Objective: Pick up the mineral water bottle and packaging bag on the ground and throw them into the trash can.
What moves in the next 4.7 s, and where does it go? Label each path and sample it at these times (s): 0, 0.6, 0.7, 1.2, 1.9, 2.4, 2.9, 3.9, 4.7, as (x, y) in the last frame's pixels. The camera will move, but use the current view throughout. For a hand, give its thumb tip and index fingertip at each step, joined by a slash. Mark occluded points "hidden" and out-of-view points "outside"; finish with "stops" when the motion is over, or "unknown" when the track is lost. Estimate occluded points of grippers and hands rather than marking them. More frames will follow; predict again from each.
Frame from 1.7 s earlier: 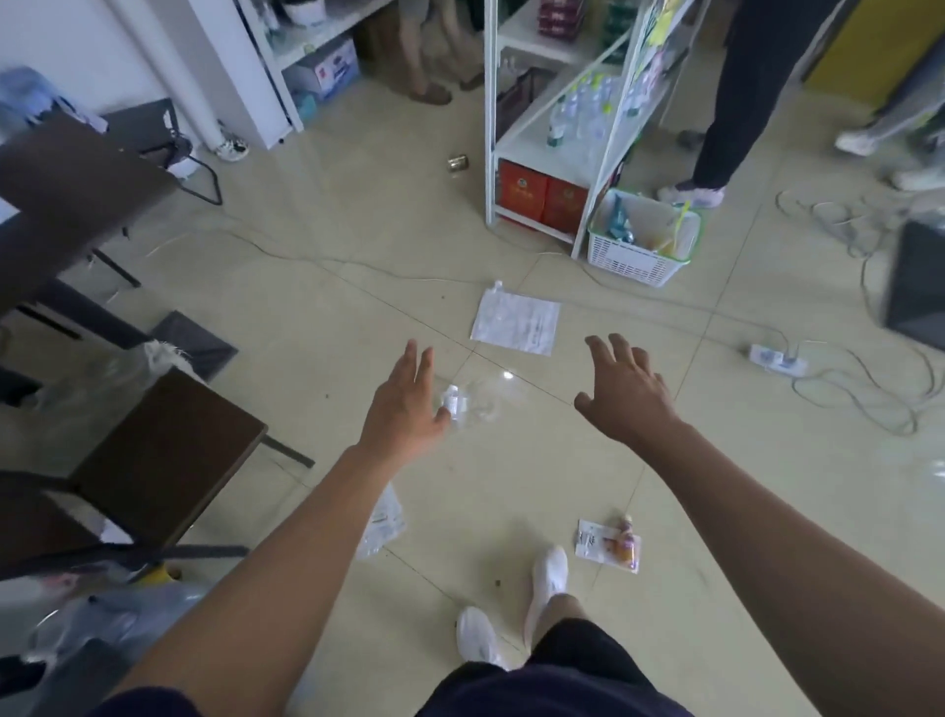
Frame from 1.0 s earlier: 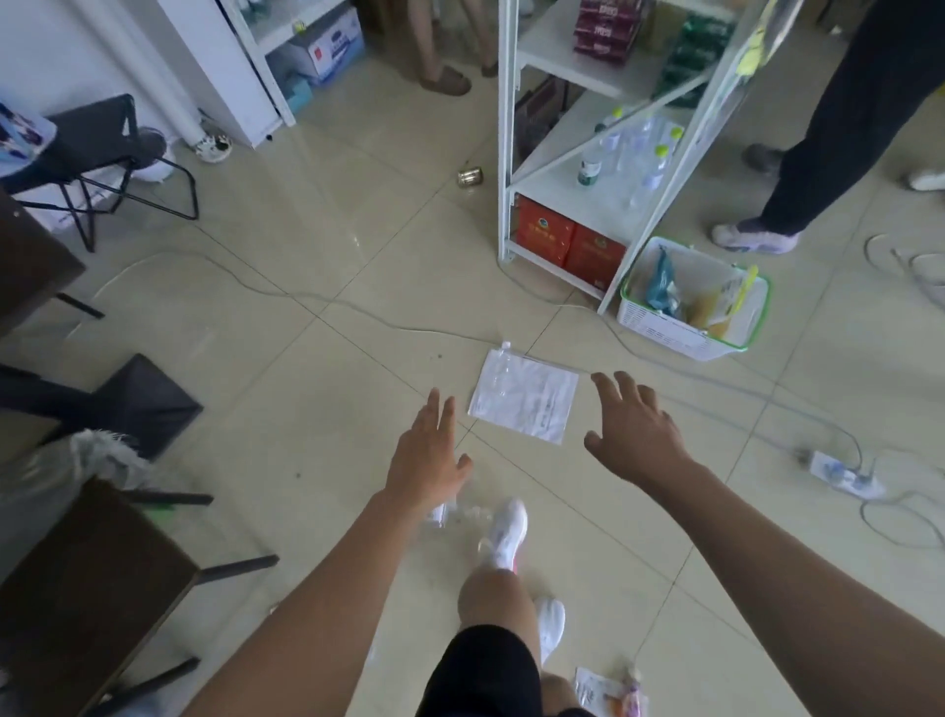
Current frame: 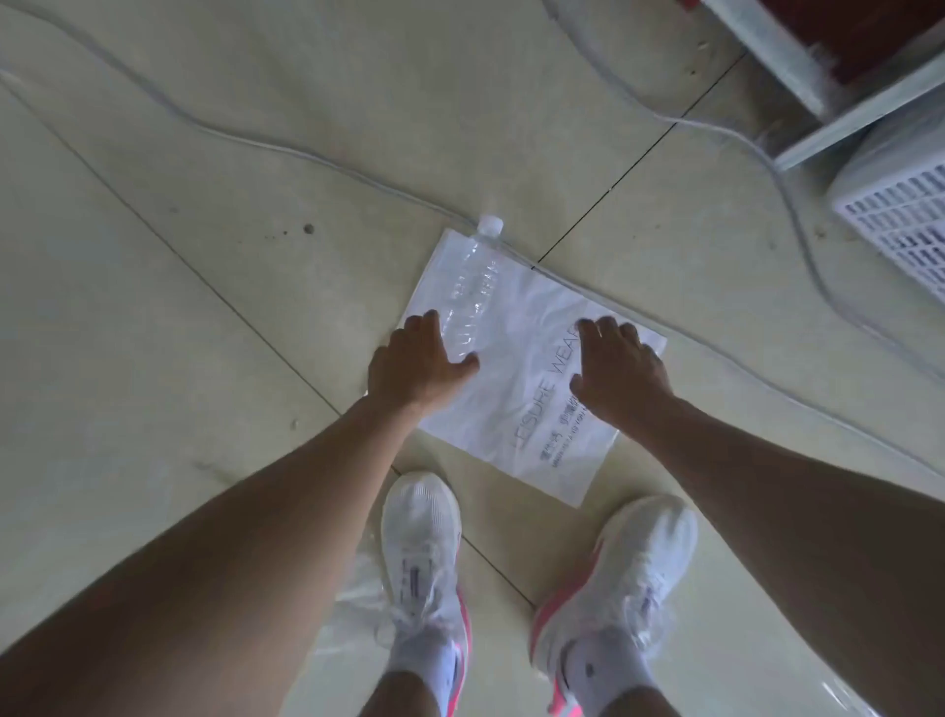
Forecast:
right hand: (580, 378)/(584, 333) (561, 342)/(581, 344) (588, 343)/(600, 328) unknown

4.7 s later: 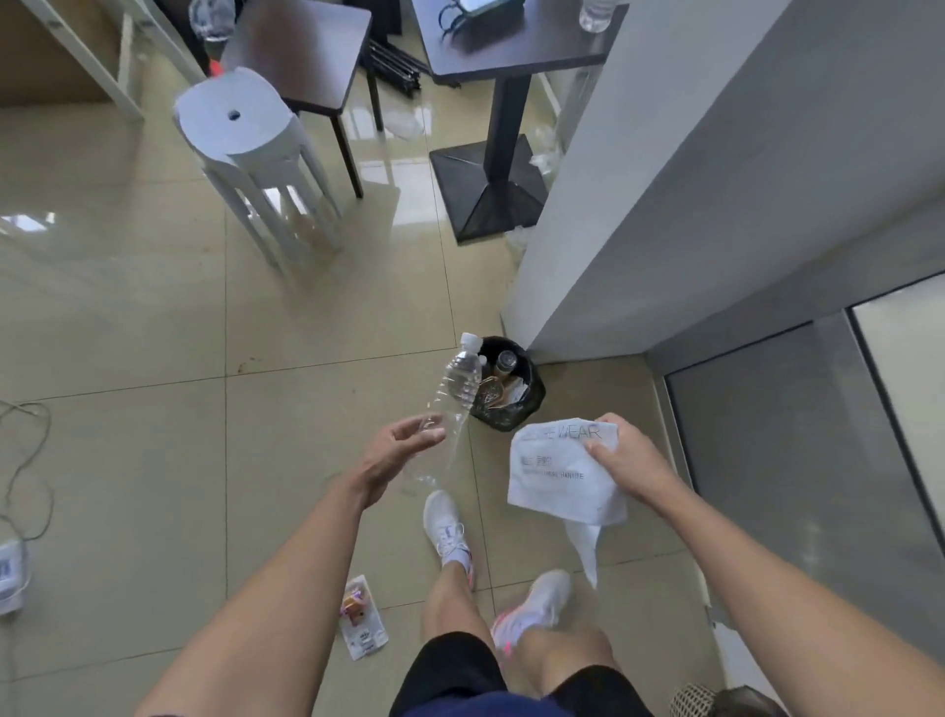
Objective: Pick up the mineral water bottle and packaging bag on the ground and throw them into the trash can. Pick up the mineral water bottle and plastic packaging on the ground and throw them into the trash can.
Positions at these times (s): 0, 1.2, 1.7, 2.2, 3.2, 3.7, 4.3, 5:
clear ribbed water bottle with white cap: (447, 408) (498, 382) (482, 366) (512, 397) (514, 379) (511, 359) hidden hidden
white 'Leisure Wear' packaging bag: (565, 476) (548, 382) (548, 392) (535, 385) (524, 385) stops
left hand: (447, 435)/(448, 418) (500, 386)/(494, 389) (479, 375)/(474, 377) (520, 379)/(507, 389) (506, 370)/(505, 370) (467, 394)/(454, 374) (390, 600)/(297, 594) outside
right hand: (588, 443)/(591, 441) (572, 380)/(573, 374) (575, 387)/(573, 380) (551, 376)/(545, 371) (519, 363)/(523, 359) (523, 369)/(524, 334) (424, 483)/(358, 429) outside

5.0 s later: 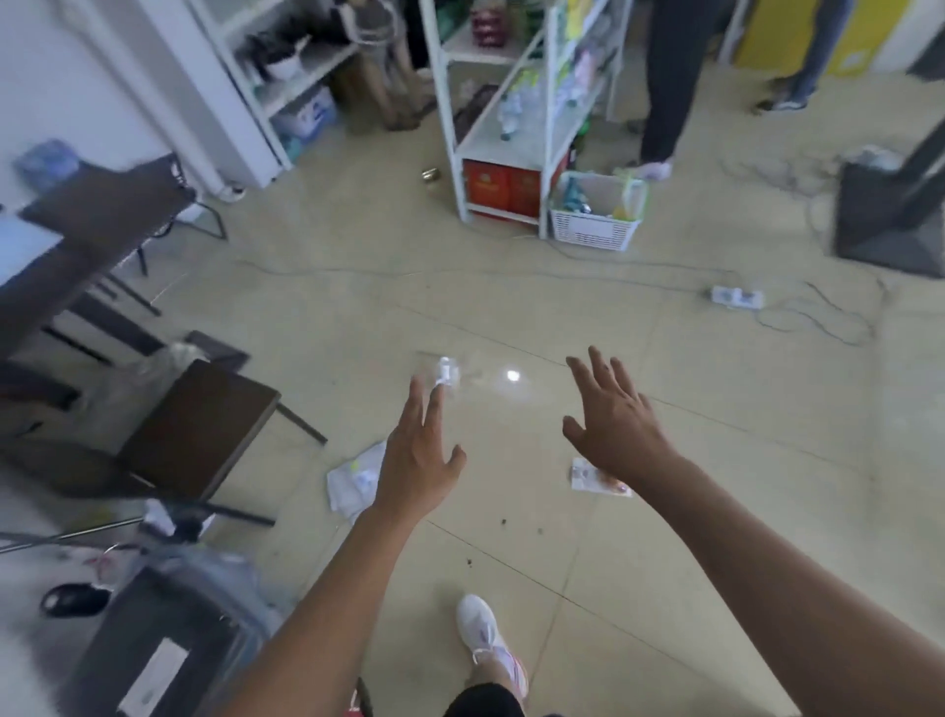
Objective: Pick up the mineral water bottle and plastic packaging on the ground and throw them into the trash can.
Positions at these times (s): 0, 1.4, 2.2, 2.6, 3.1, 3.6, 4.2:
small water bottle with white and red label: (444, 371) (444, 371) (443, 367) (430, 340) (462, 219) (564, 227) (669, 489)
transparent plastic packaging: (470, 375) (470, 375) (462, 380) (462, 338) (516, 220) (613, 268) (656, 682)
left hand: (457, 450)/(435, 388) (415, 328)/(405, 315) (449, 366)/(438, 367) (436, 339)/(427, 341) (462, 226)/(457, 217) (553, 241)/(562, 230) (635, 513)/(670, 481)
right hand: (569, 418)/(577, 357) (447, 303)/(447, 287) (462, 365)/(468, 364) (476, 326)/(469, 323) (537, 211)/(531, 204) (628, 280)/(625, 269) outside

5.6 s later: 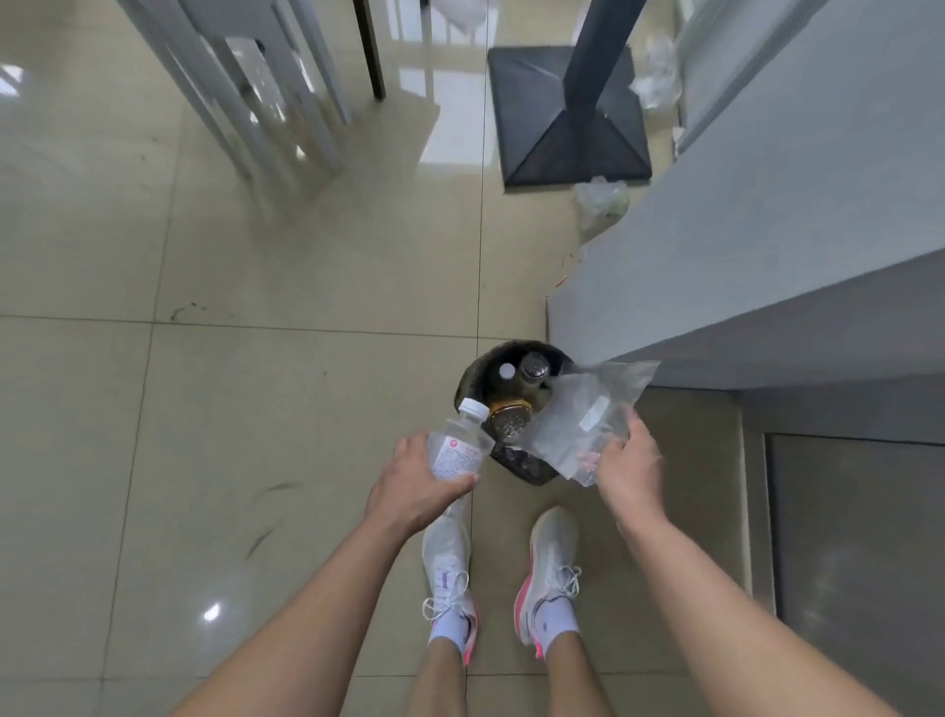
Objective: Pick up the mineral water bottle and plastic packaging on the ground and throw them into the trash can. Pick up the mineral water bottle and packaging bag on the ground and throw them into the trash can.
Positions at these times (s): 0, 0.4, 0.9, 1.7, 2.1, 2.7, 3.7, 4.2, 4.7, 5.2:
small water bottle with white and red label: (459, 445) (513, 406) (542, 396) (558, 394) (565, 393) stops
transparent plastic packaging: (582, 417) (559, 409) (565, 385) (595, 403) (595, 403) hidden hidden hidden hidden hidden
left hand: (477, 475)/(440, 446) (527, 415)/(507, 387) (555, 401)/(534, 378) (590, 382)/(581, 364) (516, 406)/(498, 374) unknown
right hand: (624, 446)/(622, 401) (580, 418)/(575, 384) (561, 397)/(572, 373) (611, 424)/(606, 405) (649, 430)/(645, 387) unknown

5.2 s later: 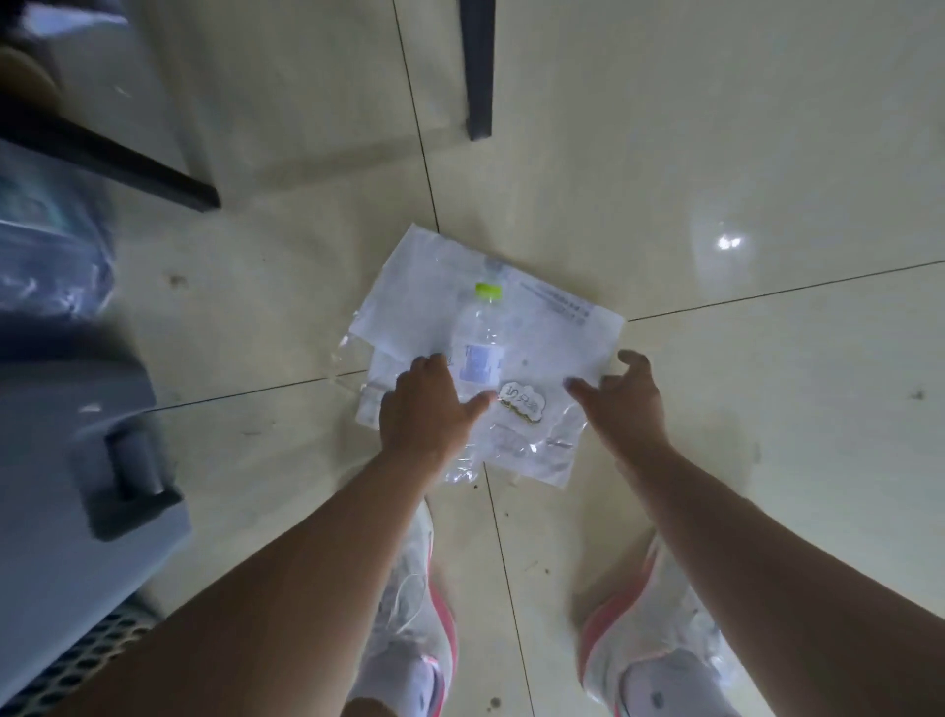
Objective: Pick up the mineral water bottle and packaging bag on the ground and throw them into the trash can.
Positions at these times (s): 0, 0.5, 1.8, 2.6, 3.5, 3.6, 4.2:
frosted JOLDA packaging bag: (509, 355) (582, 386) hidden hidden hidden hidden hidden
left hand: (496, 392)/(446, 376) (496, 370)/(442, 350) unknown
right hand: (568, 381)/(617, 359) (655, 345)/(656, 320) unknown

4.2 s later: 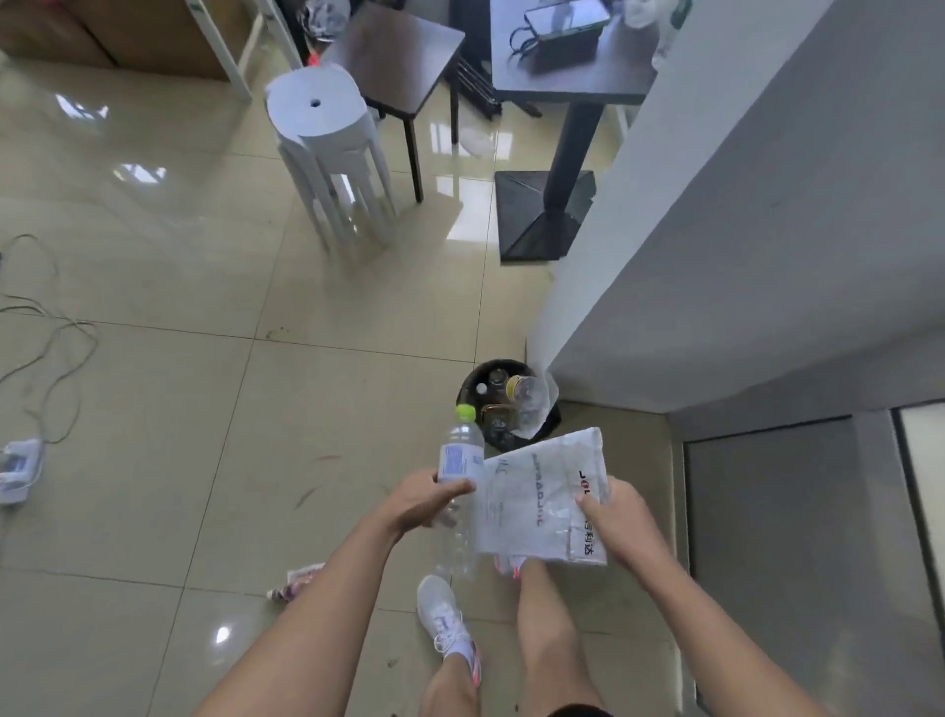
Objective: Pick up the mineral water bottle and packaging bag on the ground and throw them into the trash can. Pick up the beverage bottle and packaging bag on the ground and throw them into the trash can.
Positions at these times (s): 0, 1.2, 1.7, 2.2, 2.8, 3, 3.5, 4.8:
water bottle with green cap: (459, 485) (502, 403) stops
frosted JOLDA packaging bag: (542, 500) (528, 399) (524, 394) stops
orange and purple beverage bottle: (295, 587) (295, 587) (295, 587) (295, 587) (295, 587) (295, 587) (295, 587) (390, 465)
small white snack packet: (306, 574) (306, 574) (306, 574) (306, 574) (306, 574) (306, 574) (306, 574) (349, 519)
left hand: (477, 482)/(472, 486) (498, 388)/(499, 392) (487, 377)/(489, 401) (438, 388)/(414, 377) (284, 660)/(234, 656) outside (262, 696)/(229, 690) (322, 524)/(320, 528)
right hand: (582, 500)/(576, 505) (534, 390)/(533, 375) (519, 403)/(537, 383) (488, 388)/(510, 340) (323, 576)/(298, 517) (281, 636)/(249, 585) (275, 625)/(260, 593) (378, 495)/(400, 474)

